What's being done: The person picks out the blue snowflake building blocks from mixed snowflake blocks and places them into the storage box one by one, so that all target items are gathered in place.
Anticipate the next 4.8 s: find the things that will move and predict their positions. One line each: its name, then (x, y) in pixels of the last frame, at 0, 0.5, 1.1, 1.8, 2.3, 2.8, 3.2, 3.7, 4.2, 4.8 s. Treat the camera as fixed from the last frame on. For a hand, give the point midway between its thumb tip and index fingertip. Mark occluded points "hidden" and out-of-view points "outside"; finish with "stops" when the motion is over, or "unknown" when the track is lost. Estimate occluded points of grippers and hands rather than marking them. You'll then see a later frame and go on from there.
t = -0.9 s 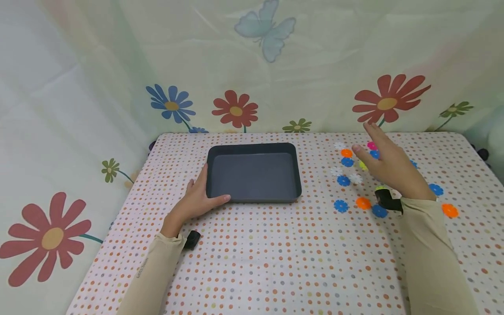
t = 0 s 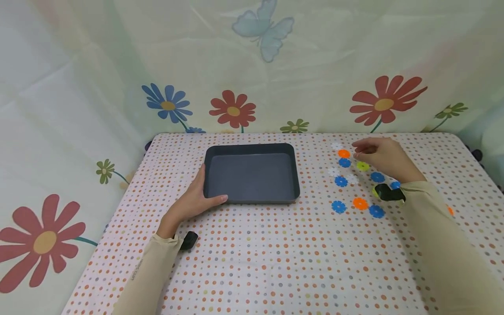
blue snowflake block: (344, 163) (344, 163) (344, 163) (346, 161) (344, 162) (330, 155) (317, 148) (296, 142) (270, 141) (246, 142)
right hand: (364, 151) (354, 161) (354, 164) (357, 162) (358, 159) (344, 149) (330, 142) (309, 137) (284, 137) (260, 139)

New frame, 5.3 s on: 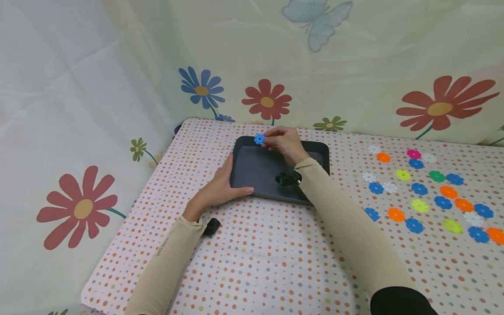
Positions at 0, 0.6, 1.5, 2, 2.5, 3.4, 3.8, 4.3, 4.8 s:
blue snowflake block: (260, 139) (247, 146) (246, 152) stops
right hand: (275, 137) (263, 144) (262, 150) (264, 150) (266, 147) (286, 139) (303, 140) (330, 145) (359, 164)

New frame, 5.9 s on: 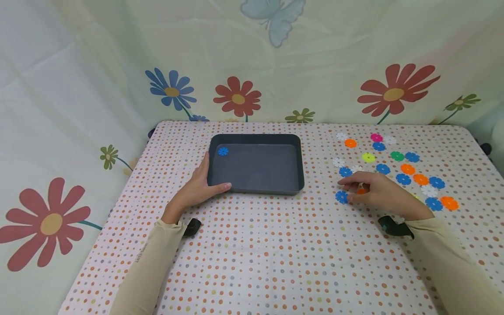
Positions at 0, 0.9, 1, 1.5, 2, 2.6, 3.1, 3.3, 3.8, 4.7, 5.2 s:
blue snowflake block: (343, 197) (340, 195) (338, 194) (330, 191) (320, 188) (302, 175) (287, 161) (282, 159) (264, 156) (242, 154) (231, 155)
right hand: (352, 191) (349, 195) (347, 195) (341, 190) (330, 187) (314, 173) (300, 160) (295, 158) (277, 153) (255, 150) (244, 152)

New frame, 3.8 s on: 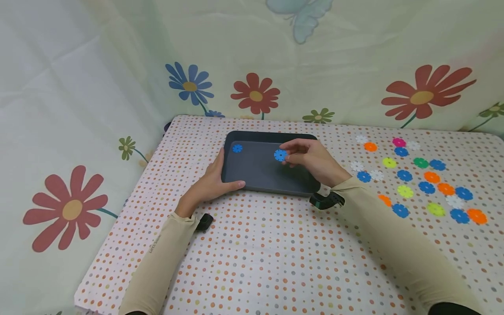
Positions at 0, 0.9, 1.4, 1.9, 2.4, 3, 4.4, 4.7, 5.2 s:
blue snowflake block: (280, 155) (258, 152) (246, 152) (238, 156) (236, 156) (235, 160) stops
right hand: (294, 153) (270, 149) (260, 150) (253, 153) (252, 155) (251, 157) (250, 151) (254, 147) (272, 146)

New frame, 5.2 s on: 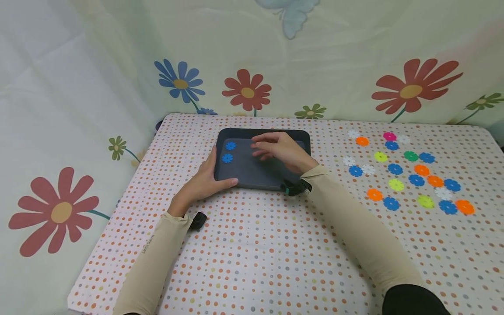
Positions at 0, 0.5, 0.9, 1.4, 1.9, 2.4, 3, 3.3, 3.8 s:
right hand: (264, 143) (285, 143) (302, 143) (324, 146) (350, 153) (366, 165) (368, 172) (368, 171) (367, 167)

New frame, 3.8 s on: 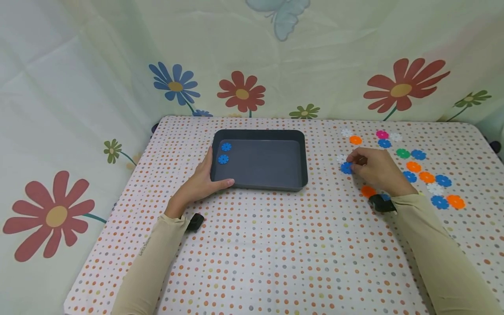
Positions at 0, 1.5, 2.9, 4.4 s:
blue snowflake block: (346, 167) (331, 149) (279, 143) (228, 160)
right hand: (361, 165) (345, 144) (294, 140) (242, 155)

